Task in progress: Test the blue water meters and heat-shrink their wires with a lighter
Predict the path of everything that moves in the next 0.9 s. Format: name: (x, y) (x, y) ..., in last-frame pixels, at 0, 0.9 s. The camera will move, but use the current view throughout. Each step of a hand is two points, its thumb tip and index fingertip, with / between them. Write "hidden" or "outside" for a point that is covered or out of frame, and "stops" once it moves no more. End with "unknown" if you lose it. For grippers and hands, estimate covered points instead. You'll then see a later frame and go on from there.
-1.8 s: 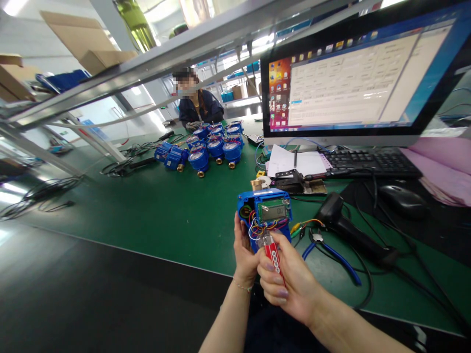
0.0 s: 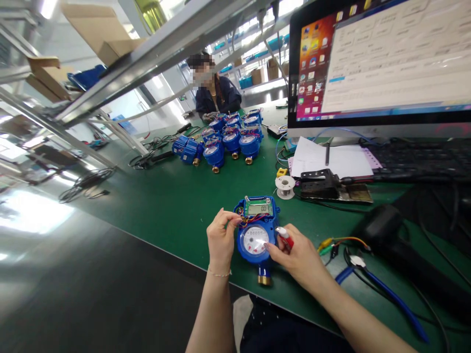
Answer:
left hand: (239, 217)/(240, 221) (255, 236)/(240, 218)

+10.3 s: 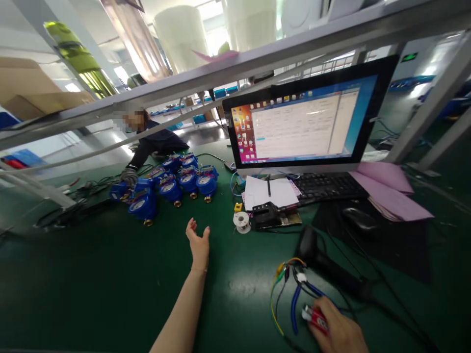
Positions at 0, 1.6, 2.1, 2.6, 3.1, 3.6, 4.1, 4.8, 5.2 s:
red lighter: (315, 318) (269, 246) stops
blue water meter: hidden outside outside (358, 298) (209, 290) (211, 278) stops
multicolored test leads with clips: (280, 272) (280, 272) (280, 272) (280, 272) (280, 272) (283, 268) outside outside outside
right hand: (314, 316)/(309, 309) outside outside unknown

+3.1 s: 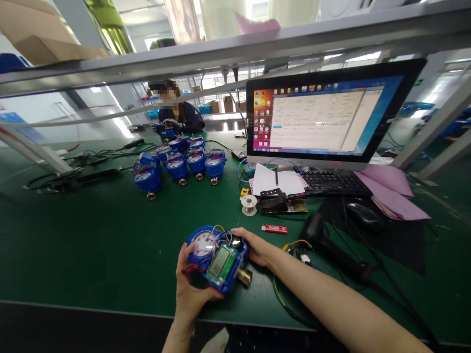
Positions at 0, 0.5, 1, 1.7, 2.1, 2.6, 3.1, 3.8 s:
blue water meter: (216, 258) (220, 247) (222, 243) stops
multicolored test leads with clips: (287, 249) (285, 252) (272, 348) outside (226, 317) (225, 304) (224, 308) (223, 300)
left hand: (223, 289)/(186, 249) (231, 273)/(197, 249) (243, 302)/(237, 306) (244, 317)/(247, 309) (225, 286)/(225, 285) (220, 268)/(225, 268) (223, 267)/(225, 267) (223, 261)/(225, 262)
right hand: (232, 231)/(225, 245) (308, 241)/(301, 244) (297, 311)/(271, 306) (254, 299)/(239, 301) (256, 286)/(247, 282) (274, 314)/(267, 313) (273, 312)/(267, 312) (276, 310)/(268, 313)

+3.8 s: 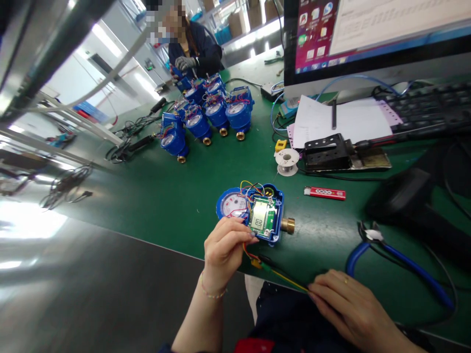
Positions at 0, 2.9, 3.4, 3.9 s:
multicolored test leads with clips: (258, 262) hidden (264, 274) (262, 275)
black barcode scanner: (419, 216) (419, 216) (424, 215) (376, 258)
right hand: (321, 293)/(310, 290) outside (426, 233)/(419, 205) (389, 282)/(382, 276)

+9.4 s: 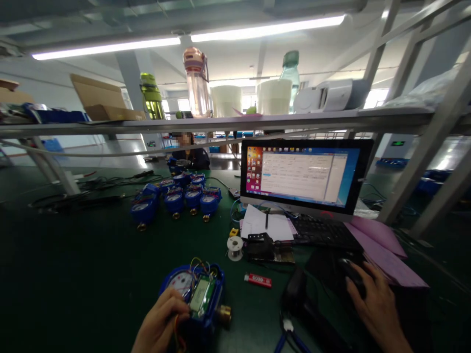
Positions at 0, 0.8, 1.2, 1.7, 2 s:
multicolored test leads with clips: (179, 338) outside (260, 337) (246, 324) (246, 324)
black computer mouse: (353, 275) (340, 274) stops
left hand: (183, 307)/(188, 319) outside outside/(212, 352) (189, 275)/(189, 273) (196, 266)/(197, 273)
right hand: (353, 280)/(351, 265) outside (256, 339)/outside (232, 268)/(229, 273) (205, 263)/(199, 262)

